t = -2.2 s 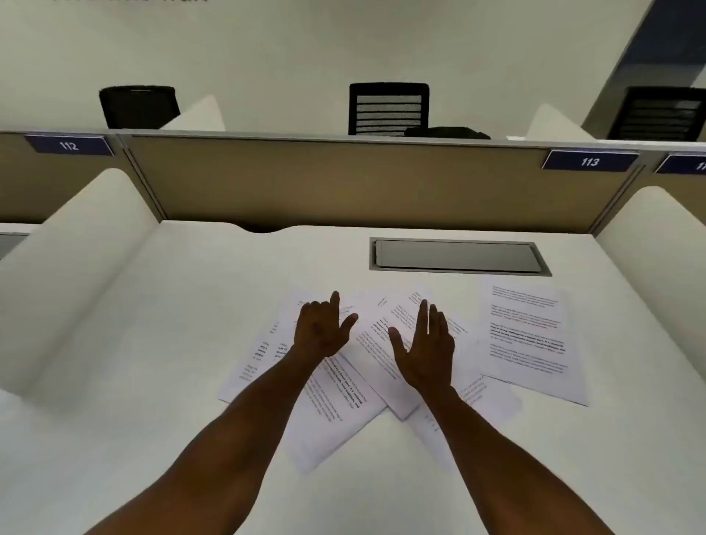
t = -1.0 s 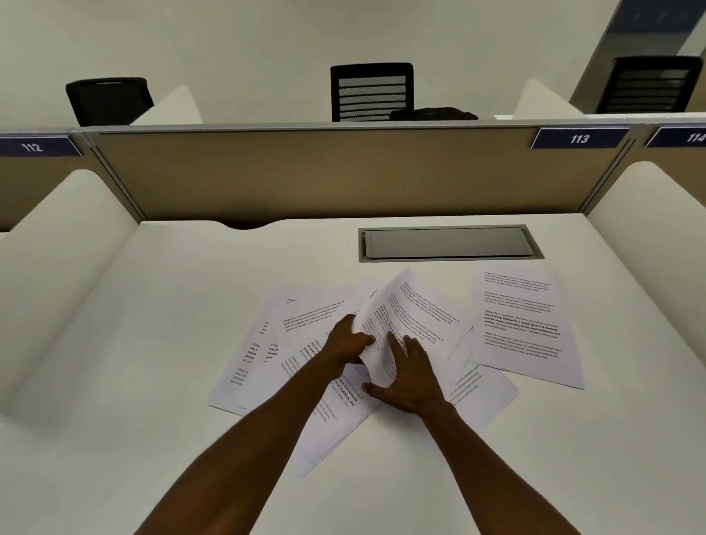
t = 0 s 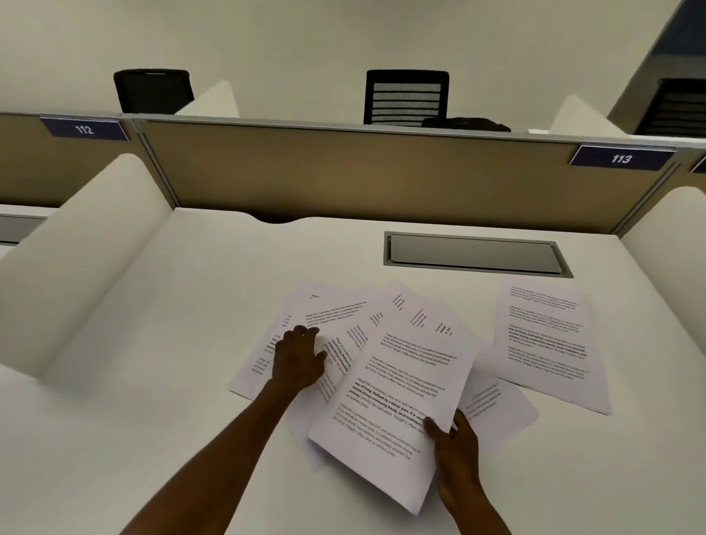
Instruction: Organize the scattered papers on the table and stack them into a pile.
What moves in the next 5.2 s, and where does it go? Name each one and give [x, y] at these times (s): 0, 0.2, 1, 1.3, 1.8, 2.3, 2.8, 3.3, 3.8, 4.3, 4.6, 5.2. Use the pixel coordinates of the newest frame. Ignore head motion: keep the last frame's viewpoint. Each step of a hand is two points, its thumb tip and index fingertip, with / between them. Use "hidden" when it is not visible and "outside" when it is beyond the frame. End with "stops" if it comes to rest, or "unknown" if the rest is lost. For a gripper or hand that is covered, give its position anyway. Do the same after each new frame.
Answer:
stack of printed papers: [395, 399] [384, 397] [371, 395] [323, 382] [309, 390] [318, 391] [320, 398] [316, 397] [310, 394] [301, 402] [318, 394] [294, 392]
left hand: [326, 352]/[315, 328] [337, 350]/[315, 328] [346, 375]/[339, 345] [295, 373]/[285, 353] [270, 403]/[249, 367] [277, 409]/[277, 376] [286, 381]/[284, 382] [275, 400]/[267, 385] [272, 403]/[251, 371] [272, 379]/[285, 388] [282, 396]/[277, 385] [260, 382]/[266, 360]
right hand: [424, 421]/[438, 404] [410, 418]/[423, 401] [394, 418]/[410, 398] [403, 402]/[426, 370] [404, 407]/[412, 379] [408, 370]/[407, 359] [286, 415]/[283, 407] [395, 416]/[415, 383] [408, 406]/[414, 383] [300, 401]/[308, 380] [283, 419]/[296, 397] [330, 362]/[335, 368]

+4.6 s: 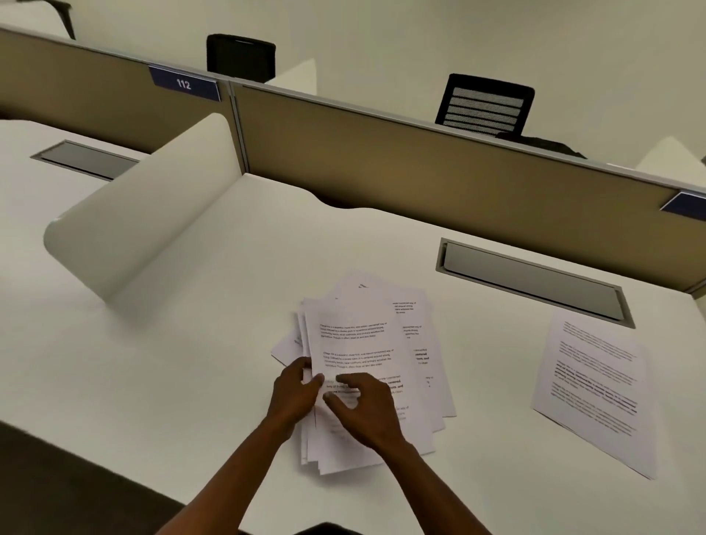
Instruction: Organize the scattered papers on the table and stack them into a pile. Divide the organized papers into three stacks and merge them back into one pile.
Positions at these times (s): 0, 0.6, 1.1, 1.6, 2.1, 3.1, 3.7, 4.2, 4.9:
stack of printed papers: [359, 381] [338, 373] [351, 374] [363, 332] [345, 316] [247, 328] stops
stack of printed papers: [419, 342] [419, 342] [419, 342] [419, 342] [419, 342] [380, 347] [415, 341] [407, 353] [411, 356]
left hand: [322, 373]/[318, 362] [308, 355]/[315, 336] [319, 360]/[321, 332] [332, 340]/[316, 313] [302, 334]/[304, 313] [238, 334]/[215, 306] [360, 355]/[347, 329] [370, 357]/[351, 329] [373, 382]/[365, 346]
right hand: [325, 395]/[337, 377] [378, 352]/[378, 360] [393, 364]/[392, 347] [388, 355]/[399, 333] [380, 348]/[390, 328] [409, 378]/[450, 351] [462, 376]/[471, 365] [443, 383]/[463, 373] [500, 392]/[549, 391]

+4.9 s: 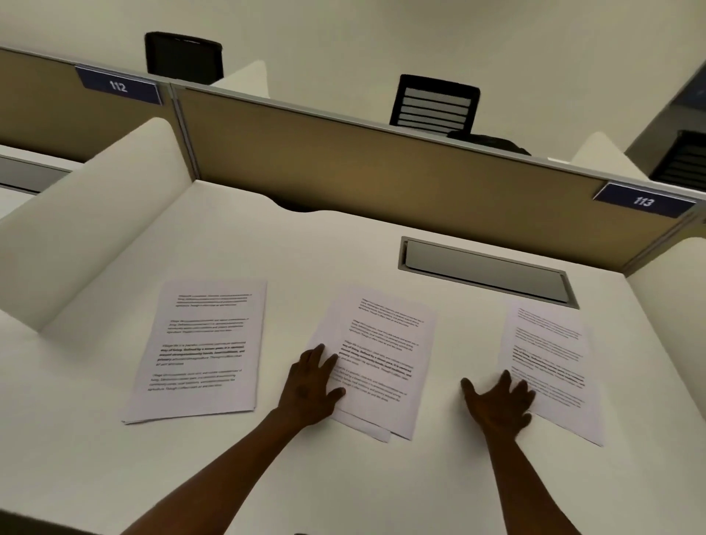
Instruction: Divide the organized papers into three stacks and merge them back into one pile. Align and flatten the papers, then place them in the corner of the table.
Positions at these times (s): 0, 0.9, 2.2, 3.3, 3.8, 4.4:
stack of printed papers: [373, 362] [374, 361] [392, 362] [364, 337] [365, 330] [349, 325]
printed paper sheet: [550, 364] [479, 362] hidden hidden hidden hidden
left hand: [343, 387]/[332, 351] [348, 379]/[333, 349] [369, 350]/[347, 342] [318, 336]/[319, 314] [313, 347]/[312, 325] [300, 347]/[304, 329]
right hand: [465, 382]/[508, 376] [428, 373]/[434, 361] [386, 400]/[413, 375] [396, 349]/[405, 324] [388, 364]/[394, 345] [379, 352]/[384, 335]

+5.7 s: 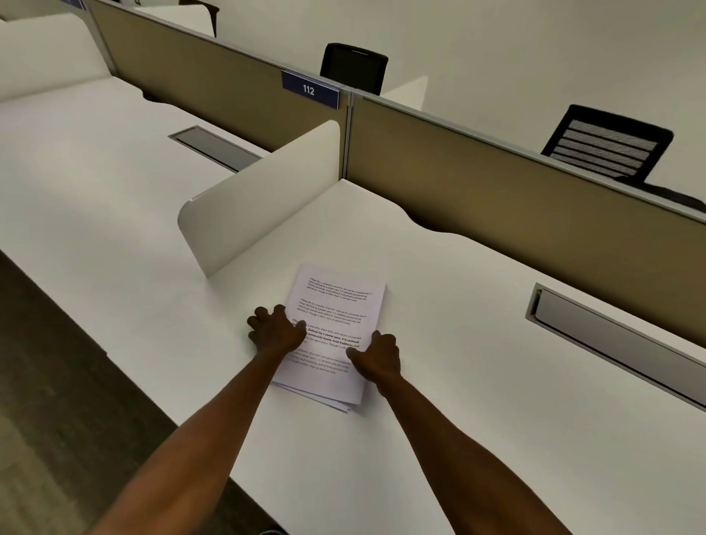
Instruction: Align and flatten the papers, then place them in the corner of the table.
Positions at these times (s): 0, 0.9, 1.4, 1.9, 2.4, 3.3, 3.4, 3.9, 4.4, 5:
stack of printed papers: [328, 340] [329, 336] [351, 327] [431, 324] [456, 339] [455, 340] [450, 340] [444, 343] [447, 368] [448, 365]
left hand: [306, 323]/[282, 314] [309, 316]/[291, 300] [344, 314]/[352, 290] [386, 324]/[391, 297] [400, 331]/[405, 320] [401, 315]/[373, 270] [418, 289]/[387, 230] [402, 299]/[398, 304] [389, 334]/[391, 326] [389, 330]/[390, 320]
right hand: [346, 349]/[371, 341] [347, 348]/[373, 337] [389, 334]/[390, 341] [464, 339]/[467, 324] [478, 361]/[489, 347] [488, 369]/[494, 353] [495, 365]/[493, 350] [520, 360]/[533, 338] [495, 387]/[503, 373] [490, 394]/[504, 375]

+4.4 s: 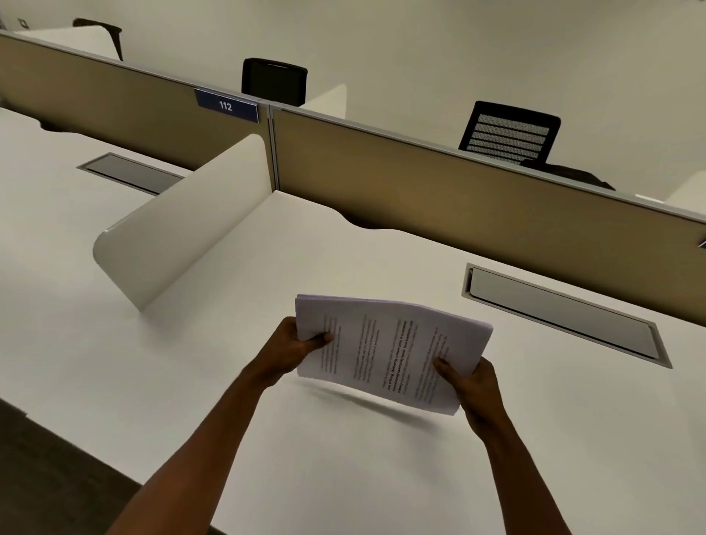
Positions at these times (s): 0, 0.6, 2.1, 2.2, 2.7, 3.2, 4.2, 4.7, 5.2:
stack of printed papers: [386, 353] [387, 350] [395, 341] [391, 341] [380, 316] [385, 334] [382, 329] [375, 338] [372, 331]
left hand: [331, 332]/[334, 325] [333, 329]/[332, 319] [365, 310]/[360, 255] [369, 309]/[374, 271] [337, 295]/[343, 299] [346, 325]/[352, 319] [344, 326]/[331, 303] [363, 301]/[372, 265] [321, 309]/[319, 305]
right hand: [435, 362]/[441, 348] [433, 370]/[442, 350] [447, 347]/[442, 339] [447, 339]/[441, 336] [440, 350]/[445, 311] [418, 349]/[418, 335] [419, 356]/[419, 342] [425, 335]/[414, 328] [446, 358]/[451, 331]

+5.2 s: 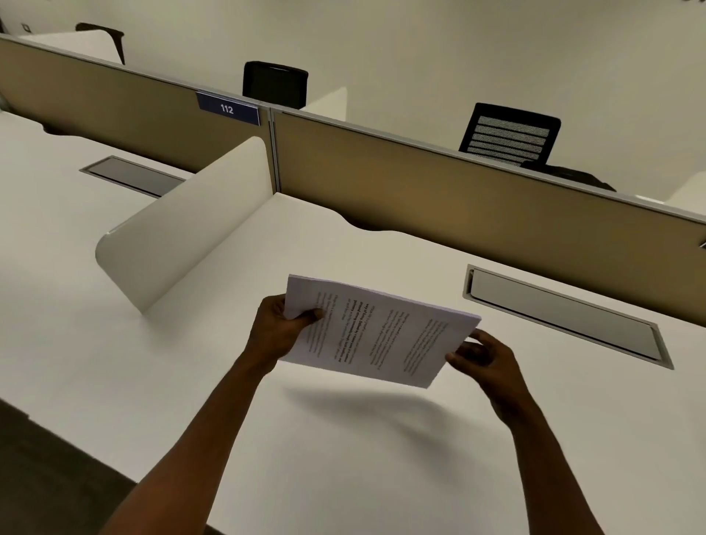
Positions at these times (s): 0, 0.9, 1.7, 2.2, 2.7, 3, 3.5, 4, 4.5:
stack of printed papers: [373, 332] [376, 348] [368, 342] [348, 325] [345, 345] [327, 311] [287, 225] [279, 225] [279, 222]
left hand: [322, 310]/[320, 306] [319, 337]/[317, 325] [313, 334]/[313, 327] [313, 351]/[308, 344] [273, 337]/[245, 335] [283, 289]/[284, 288] [247, 211]/[249, 206] [252, 214]/[245, 213] [257, 218]/[251, 218]
right hand: [447, 359]/[452, 332] [435, 367]/[439, 351] [438, 342]/[444, 334] [371, 345]/[381, 326] [368, 365]/[374, 342] [358, 317]/[363, 297] [314, 227]/[323, 220] [304, 240]/[299, 240] [303, 235]/[299, 234]

